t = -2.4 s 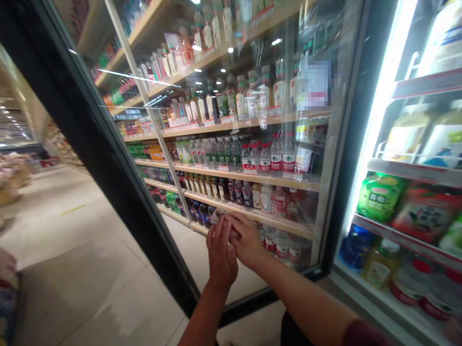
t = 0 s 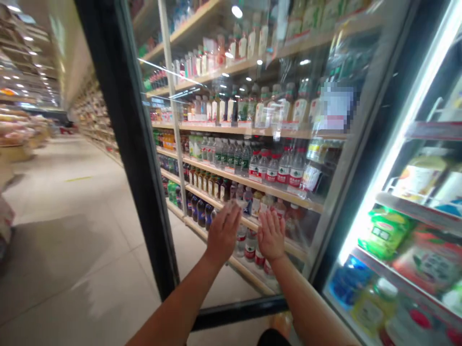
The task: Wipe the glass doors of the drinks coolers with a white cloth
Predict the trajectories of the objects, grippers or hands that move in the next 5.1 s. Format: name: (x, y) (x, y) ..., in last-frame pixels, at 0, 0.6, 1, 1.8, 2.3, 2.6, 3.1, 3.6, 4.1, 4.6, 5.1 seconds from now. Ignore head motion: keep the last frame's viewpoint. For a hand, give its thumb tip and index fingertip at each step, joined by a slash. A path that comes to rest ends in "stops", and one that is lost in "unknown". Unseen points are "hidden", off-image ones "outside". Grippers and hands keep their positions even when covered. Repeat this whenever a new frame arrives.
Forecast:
crumpled off-white cloth: (232, 207) (208, 191) (200, 172) (232, 195) (292, 181) (292, 142) (200, 134) (276, 124) (236, 163) (279, 178) (255, 191)
framed glass cooler door: (249, 125) (266, 81) (272, 39) (239, 133) (262, 114) (254, 128) (250, 132) (246, 129) (245, 132) (239, 131) (241, 130)
left hand: (231, 221)/(241, 209) (209, 205)/(217, 188) (209, 190)/(208, 167) (220, 238)/(220, 196) (221, 228)/(215, 190) (221, 225)/(215, 187) (219, 223)/(213, 185) stops
right hand: (261, 228)/(262, 215) (252, 197)/(254, 179) (246, 200)/(246, 180) (247, 220)/(241, 188) (276, 206)/(283, 177) (271, 171)/(275, 141) (240, 161)/(222, 129) (263, 161)/(260, 132) (258, 188)/(247, 161) (272, 206)/(269, 178) (263, 220)/(254, 194)

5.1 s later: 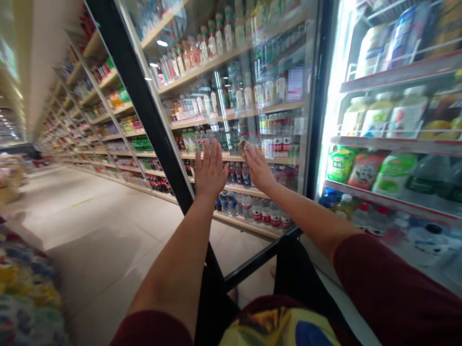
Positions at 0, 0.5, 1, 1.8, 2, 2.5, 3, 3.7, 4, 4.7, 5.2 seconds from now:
crumpled off-white cloth: (245, 147) (249, 138) (214, 115) (227, 146) (258, 135) (247, 159) (219, 118) (274, 85) (228, 108) (251, 116) (250, 124)
framed glass cooler door: (228, 108) (230, 106) (229, 104) (226, 106) (227, 108) (226, 106) (225, 104) (229, 103) (232, 105) (234, 105) (240, 103)
left hand: (228, 165)/(220, 143) (227, 169)/(219, 149) (229, 176)/(221, 158) (228, 176)/(221, 158) (228, 176)/(220, 158) (226, 175)/(218, 157) (223, 173)/(216, 156) (224, 173)/(217, 157) (225, 174)/(217, 157) (229, 132)/(215, 107) (231, 129)/(215, 105)
right hand: (254, 163)/(245, 149) (252, 157)/(245, 139) (234, 139)/(221, 121) (245, 156)/(234, 142) (255, 155)/(250, 138) (253, 175)/(248, 161) (238, 134)/(225, 119) (263, 92)/(262, 82) (243, 120)/(234, 107) (256, 135)/(252, 120) (257, 141)/(251, 126)

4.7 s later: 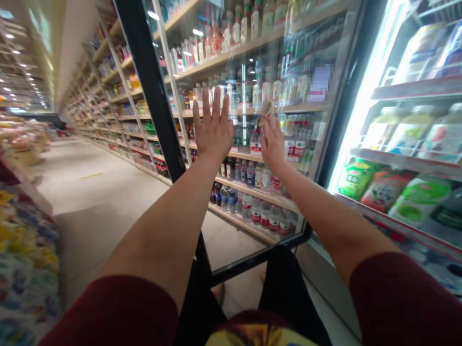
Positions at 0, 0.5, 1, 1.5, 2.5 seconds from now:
crumpled off-white cloth: (266, 112) (263, 121) (281, 122) (248, 105) (249, 101)
framed glass cooler door: (249, 96) (249, 94) (254, 109) (243, 117) (246, 117)
left hand: (238, 126)/(228, 96) (241, 124)/(229, 95) (233, 124)/(227, 93) stops
right hand: (268, 134)/(266, 117) (268, 141)/(264, 123) (274, 142)/(272, 126) (263, 129)/(254, 111) (258, 123)/(249, 106)

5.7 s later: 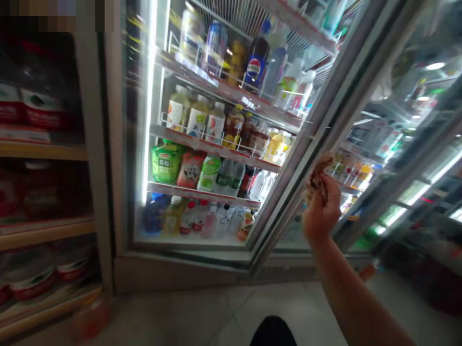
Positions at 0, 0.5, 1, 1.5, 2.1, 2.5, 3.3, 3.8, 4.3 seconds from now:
crumpled off-white cloth: (320, 176) (268, 130) (291, 130) (298, 110) (224, 117) (205, 111) (191, 93) (198, 62) (216, 73)
right hand: (320, 190)/(322, 175) (264, 151)/(262, 138) (282, 149)/(284, 133) (280, 125)/(291, 103) (242, 133)/(247, 112) (256, 155)/(256, 138) stops

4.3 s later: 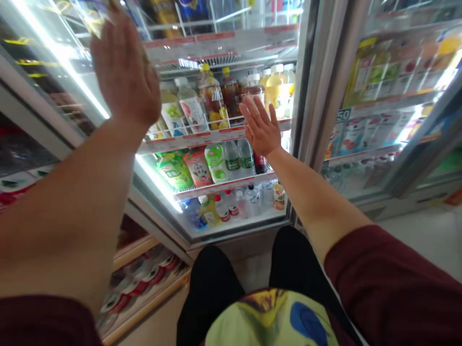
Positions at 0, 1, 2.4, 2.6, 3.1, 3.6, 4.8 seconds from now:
crumpled off-white cloth: (126, 34) (94, 19) (149, 42) (230, 98) (231, 97) (212, 87) (215, 101)
left hand: (151, 72)/(131, 30) (136, 61)/(103, 14) (181, 80)/(161, 40) (220, 122)/(233, 103) (224, 124)/(240, 107) (237, 136)/(230, 98) (173, 143)/(141, 121)

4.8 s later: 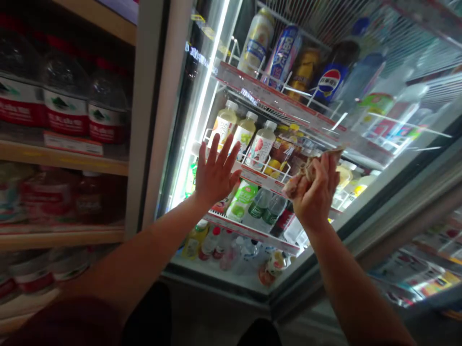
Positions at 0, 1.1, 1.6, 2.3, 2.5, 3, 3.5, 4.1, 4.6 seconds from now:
crumpled off-white cloth: (313, 170) (297, 164) (336, 174) (312, 148) (299, 150) (285, 171) (284, 192) (361, 183) (349, 177)
left hand: (242, 171)/(241, 143) (222, 191)/(222, 171) (271, 148)/(283, 117) (272, 152)/(280, 122) stops
right hand: (303, 182)/(314, 159) (279, 184)/(294, 156) (316, 195)/(338, 172) (299, 174)/(316, 146) (285, 177)/(299, 151) (280, 196)/(284, 174) (288, 211)/(285, 195) (343, 205)/(356, 184) (335, 199)/(346, 175)

